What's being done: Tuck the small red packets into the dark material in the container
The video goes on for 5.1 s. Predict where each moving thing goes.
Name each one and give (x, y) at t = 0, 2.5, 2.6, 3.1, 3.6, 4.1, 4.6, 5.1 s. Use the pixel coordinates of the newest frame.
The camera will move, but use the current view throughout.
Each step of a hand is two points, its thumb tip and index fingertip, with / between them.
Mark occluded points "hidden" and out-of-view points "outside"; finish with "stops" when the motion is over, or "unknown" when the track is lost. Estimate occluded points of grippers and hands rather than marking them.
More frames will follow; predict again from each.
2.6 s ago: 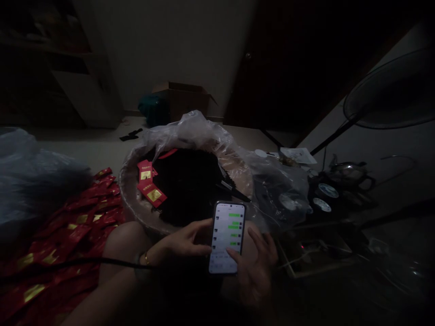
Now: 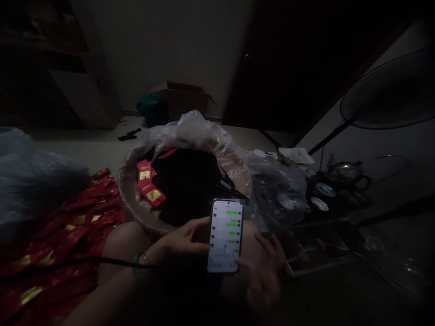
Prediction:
right hand: (253, 266)/(236, 263) (245, 267)/(231, 256) (244, 266)/(229, 255) (244, 259)/(230, 251) (250, 267)/(235, 261) (243, 270)/(226, 264) (227, 268)/(213, 260) (230, 268)/(215, 261)

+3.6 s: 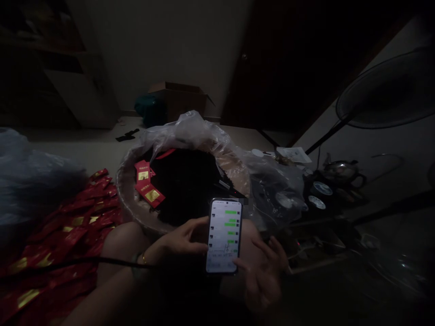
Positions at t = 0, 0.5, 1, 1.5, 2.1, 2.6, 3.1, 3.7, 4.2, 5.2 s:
right hand: (248, 265)/(233, 259) (241, 268)/(224, 262) (225, 266)/(212, 259) (229, 266)/(214, 260) (239, 272)/(223, 271) (239, 268)/(220, 262) (239, 260)/(224, 248) (241, 258)/(227, 251) (243, 256)/(229, 251) (240, 270)/(222, 266)

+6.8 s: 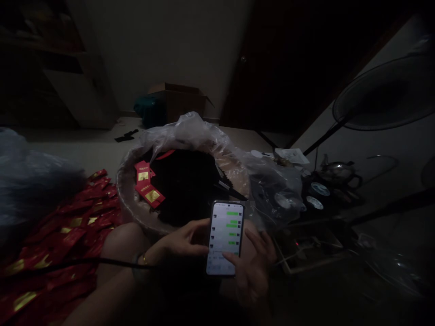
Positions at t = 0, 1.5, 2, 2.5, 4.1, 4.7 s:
right hand: (240, 263)/(223, 256) (240, 259)/(227, 254) (240, 263)/(225, 258) (248, 269)/(232, 263) unknown

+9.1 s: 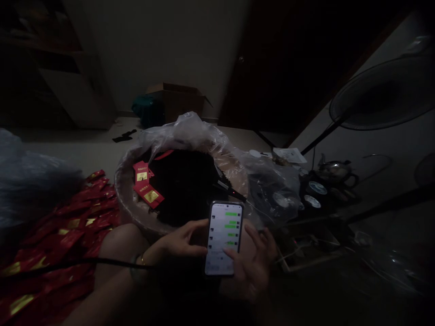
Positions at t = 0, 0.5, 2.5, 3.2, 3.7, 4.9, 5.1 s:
right hand: (241, 257)/(226, 251) (243, 256)/(229, 252) (240, 257)/(225, 249) (247, 260)/(230, 254) (248, 262)/(230, 254) (237, 270)/(220, 266) (241, 268)/(224, 262)

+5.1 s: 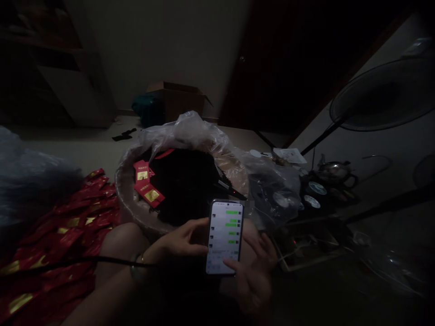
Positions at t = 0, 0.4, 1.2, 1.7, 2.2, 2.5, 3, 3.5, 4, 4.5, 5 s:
right hand: (242, 267)/(225, 261) (241, 262)/(226, 251) (241, 260)/(227, 250) (247, 267)/(231, 263) (238, 266)/(221, 263) (239, 268)/(222, 264) (254, 267)/(238, 264) (253, 266)/(236, 264) (229, 272)/(213, 268) (240, 272)/(223, 269) (242, 270)/(223, 265)

